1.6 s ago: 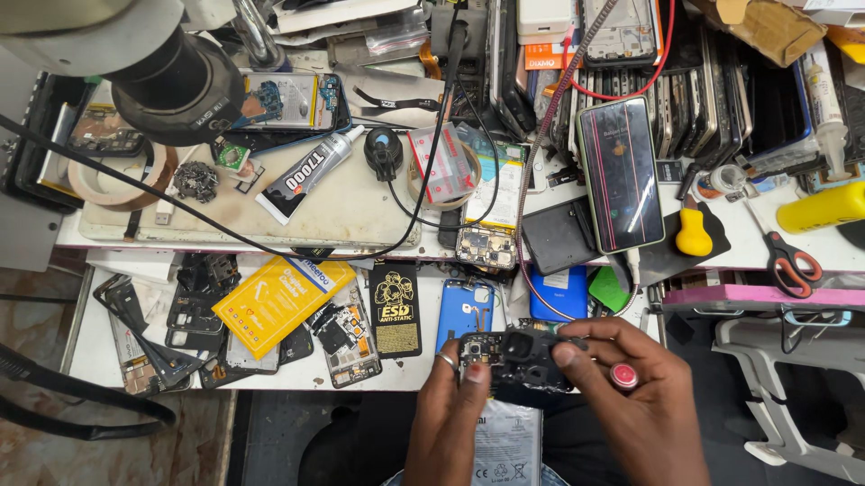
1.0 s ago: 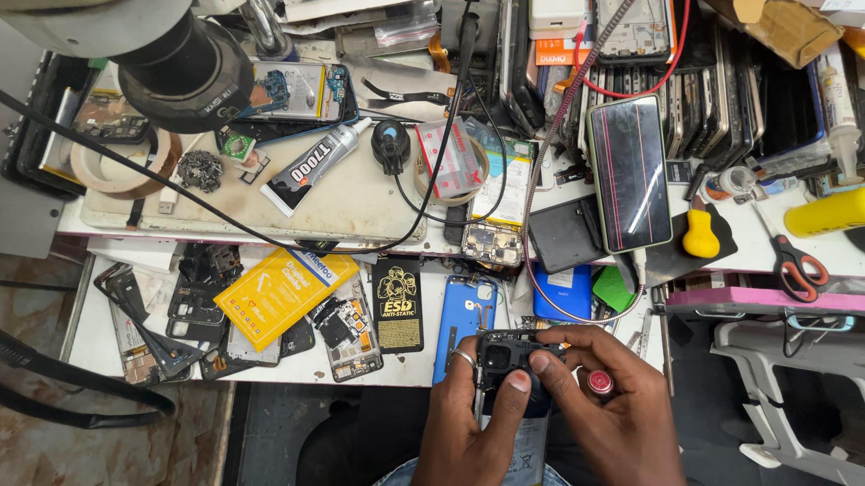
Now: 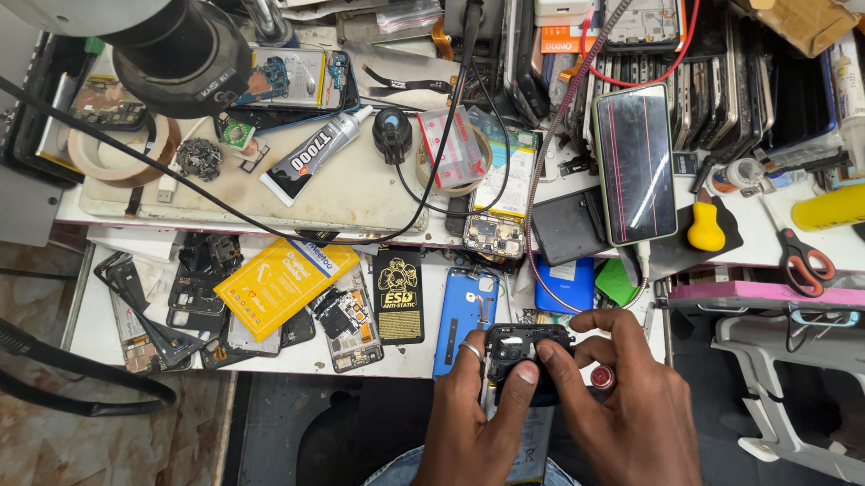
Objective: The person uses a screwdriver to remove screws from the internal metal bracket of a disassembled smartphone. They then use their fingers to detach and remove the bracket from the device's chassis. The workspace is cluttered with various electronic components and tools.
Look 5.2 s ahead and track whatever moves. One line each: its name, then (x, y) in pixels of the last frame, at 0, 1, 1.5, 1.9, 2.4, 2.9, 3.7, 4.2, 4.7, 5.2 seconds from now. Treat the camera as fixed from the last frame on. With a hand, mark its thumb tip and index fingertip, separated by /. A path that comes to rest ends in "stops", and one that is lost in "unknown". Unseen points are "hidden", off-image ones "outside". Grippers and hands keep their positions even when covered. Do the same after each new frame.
opened smartphone with exposed battery: (527, 416) (534, 435) (533, 436) (458, 434) (439, 471) (431, 411) (438, 390) (456, 396) stops
black internal phone bracket: (530, 355) (542, 383) (540, 381) (450, 373) (432, 414) (420, 351) (422, 334) (441, 334) stops
silver screwdriver with red cap: (601, 378) (630, 390) (627, 392) (580, 377) (563, 465) (533, 325) (544, 330) (556, 360) stops
left hand: (530, 366)/(518, 340) (521, 376)/(528, 387) (527, 377)/(530, 384) (451, 366)/(453, 357) (439, 417)/(436, 396) (433, 361)/(423, 345) (435, 339)/(427, 325) (454, 340)/(446, 327) (456, 340)/(448, 330) (463, 343)/(453, 332)
right hand: (544, 346)/(581, 321) (563, 384)/(562, 366) (560, 379)/(556, 369) (561, 358)/(555, 342) (542, 477)/(555, 456) (519, 323)/(531, 322) (546, 331)/(561, 328) (560, 362)/(580, 356) stops

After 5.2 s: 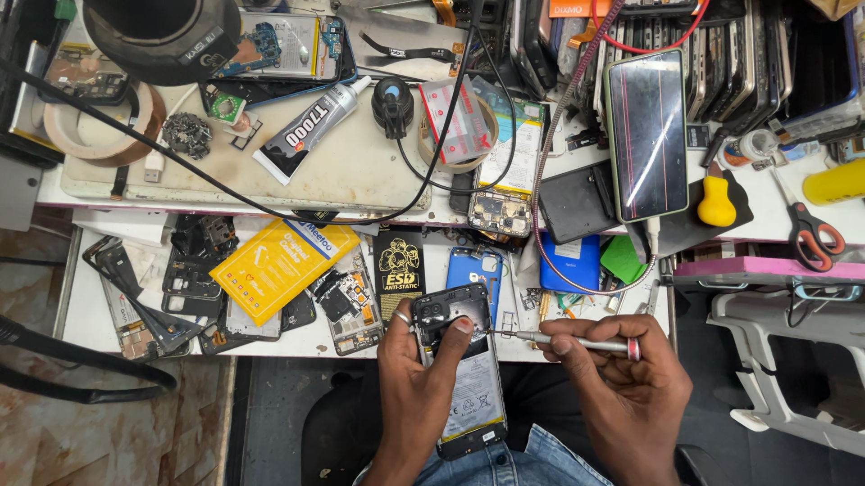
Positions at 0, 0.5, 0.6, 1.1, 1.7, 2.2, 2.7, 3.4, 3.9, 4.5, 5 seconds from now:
opened smartphone with exposed battery: (461, 370) (463, 374) (464, 376) (464, 378) (462, 377) (462, 376) (461, 374) (471, 373) (468, 369) (433, 373) (435, 380)
black internal phone bracket: (450, 312) (451, 312) (452, 314) (451, 315) (450, 314) (450, 314) (448, 315) (461, 312) (457, 308) (414, 315) (416, 323)
silver screwdriver with red cap: (565, 340) (568, 338) (568, 337) (568, 334) (588, 339) (569, 357) (535, 363) (565, 344) (560, 340) (574, 317) (529, 313)
left hand: (467, 322)/(456, 310) (467, 321)/(458, 308) (467, 321)/(458, 306) (472, 325)/(461, 307) (487, 336)/(463, 305) (485, 336)/(463, 308) (479, 328)/(468, 312) (478, 318)/(481, 314) (475, 316)/(477, 310) (433, 320)/(430, 309) (431, 325)/(428, 314)
right hand: (569, 341)/(589, 334) (573, 336)/(595, 330) (574, 334)/(592, 329) (572, 330)/(591, 323) (590, 334)/(614, 332) (564, 355)/(590, 352) (530, 372)/(544, 377) (535, 344)/(560, 317) (540, 356)/(570, 319) (561, 313)/(572, 311) (517, 312)/(523, 312)

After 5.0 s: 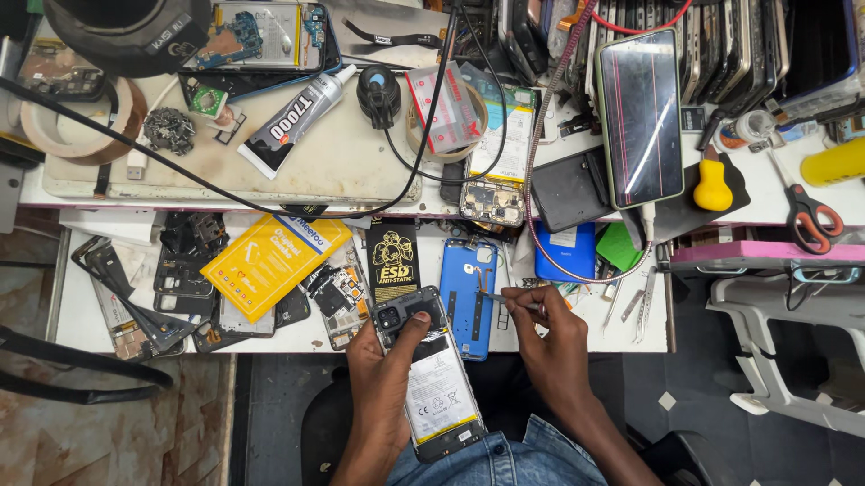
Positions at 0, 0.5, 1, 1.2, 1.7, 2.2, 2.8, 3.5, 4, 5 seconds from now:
opened smartphone with exposed battery: (430, 374) (431, 376) (428, 374) (427, 374) (427, 373) (441, 376) (446, 380) stops
black internal phone bracket: (409, 317) (412, 321) (407, 319) (406, 319) (406, 318) (428, 320) (438, 326) (441, 325) (442, 329) (435, 333)
silver screwdriver with red cap: (524, 304) (527, 302) (516, 313) (509, 318) (507, 317) (570, 326) (561, 316) (560, 313) (560, 318) (556, 348)
left hand: (424, 319)/(422, 308) (428, 321)/(427, 312) (421, 319)/(422, 309) (420, 320)/(420, 309) (420, 318)/(421, 308) (443, 326)/(443, 319) (457, 333)/(458, 326) (459, 334)/(460, 325) (461, 336)/(463, 328) (461, 324)/(461, 329)
right hand: (512, 303)/(519, 303) (516, 300)/(521, 299) (508, 310)/(515, 307) (503, 316)/(509, 311) (503, 316)/(510, 311) (577, 325)/(592, 316) (572, 314)/(587, 305) (572, 311)/(586, 302) (569, 315)/(584, 306) (554, 343)/(578, 344)

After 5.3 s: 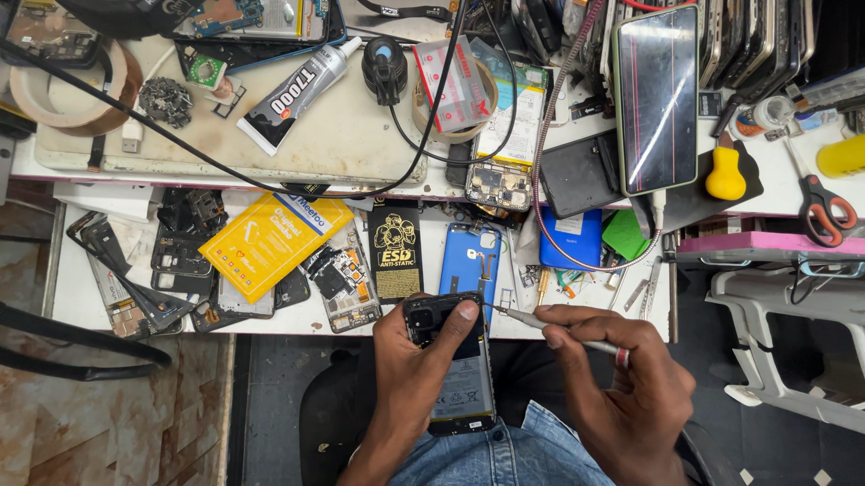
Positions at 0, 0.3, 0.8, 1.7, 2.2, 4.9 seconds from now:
opened smartphone with exposed battery: (451, 366) (451, 366) (455, 366) (460, 373) (451, 397) (415, 348)
black internal phone bracket: (442, 317) (443, 317) (444, 315) (450, 316) (442, 338) (412, 341)
silver screwdriver with red cap: (561, 332) (558, 333) (544, 330) (549, 319) (532, 340) (552, 367)
left hand: (471, 309)/(468, 318) (474, 309)/(469, 321) (475, 307)/(475, 314) (479, 306)/(477, 309) (470, 331)/(468, 329) (441, 353)/(436, 323)
right hand: (557, 329)/(583, 329) (549, 332)/(576, 329) (538, 334)/(558, 332) (531, 323)/(560, 303) (517, 337)/(538, 335) (537, 355)/(571, 353)

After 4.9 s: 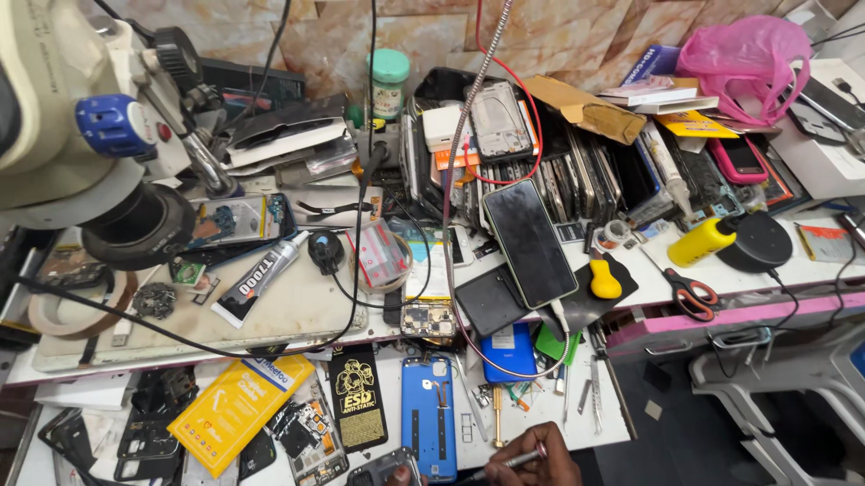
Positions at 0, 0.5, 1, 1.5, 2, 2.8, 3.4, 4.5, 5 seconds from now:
opened smartphone with exposed battery: (387, 478) outside outside outside outside outside outside outside outside
black internal phone bracket: (383, 471) (405, 453) (398, 446) (404, 450) (421, 451) (424, 455) (425, 456) (430, 460) (427, 463)
silver screwdriver with red cap: (511, 462) (487, 406) (467, 415) (478, 400) (480, 406) (478, 409) (475, 414) (484, 420) (455, 449)
left hand: (411, 476)/(404, 449) (425, 455)/(428, 448) (417, 453)/(419, 448) (422, 452)/(424, 445) (438, 457)/(441, 442) (445, 462)/(446, 454) (445, 463)/(445, 454) (450, 470)/(448, 463) (445, 472)/(446, 465)
right hand: (496, 453)/(523, 443) (474, 408)/(488, 394) (460, 424)/(472, 407) (474, 407)/(487, 391) (480, 415)/(493, 393) (478, 416)/(488, 395) (474, 421)/(486, 401) (477, 422)/(495, 407) (455, 470)/(462, 447)

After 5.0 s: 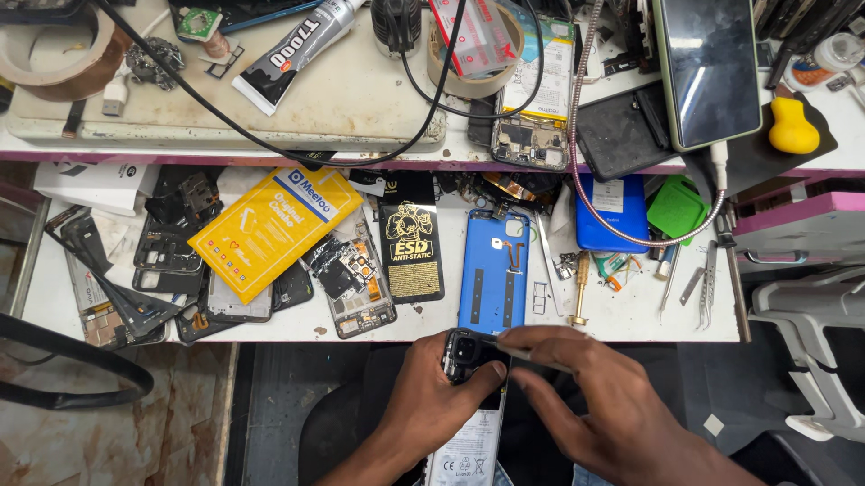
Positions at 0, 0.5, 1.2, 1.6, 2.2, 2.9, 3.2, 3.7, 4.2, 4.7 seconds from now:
silver screwdriver with red cap: (530, 356) (540, 349) (561, 297) (540, 306) (572, 292) (570, 300) (548, 313) (542, 317) (547, 319) (566, 316)
left hand: (500, 370)/(501, 361) (503, 376)/(505, 363) (494, 375)/(489, 362) (493, 376)/(486, 367) (488, 362)/(486, 361) (496, 358)/(496, 352) (502, 364)/(502, 355) (503, 365)/(505, 355) (501, 366)/(503, 359) (481, 350)/(498, 336)
right hand: (523, 379)/(544, 358) (516, 359)/(535, 326) (558, 303)/(569, 291) (534, 310)/(547, 302) (569, 291)/(580, 285) (570, 298)/(581, 292) (555, 308)/(564, 298) (546, 311)/(553, 302) (547, 317)/(560, 302) (559, 318)/(577, 303)

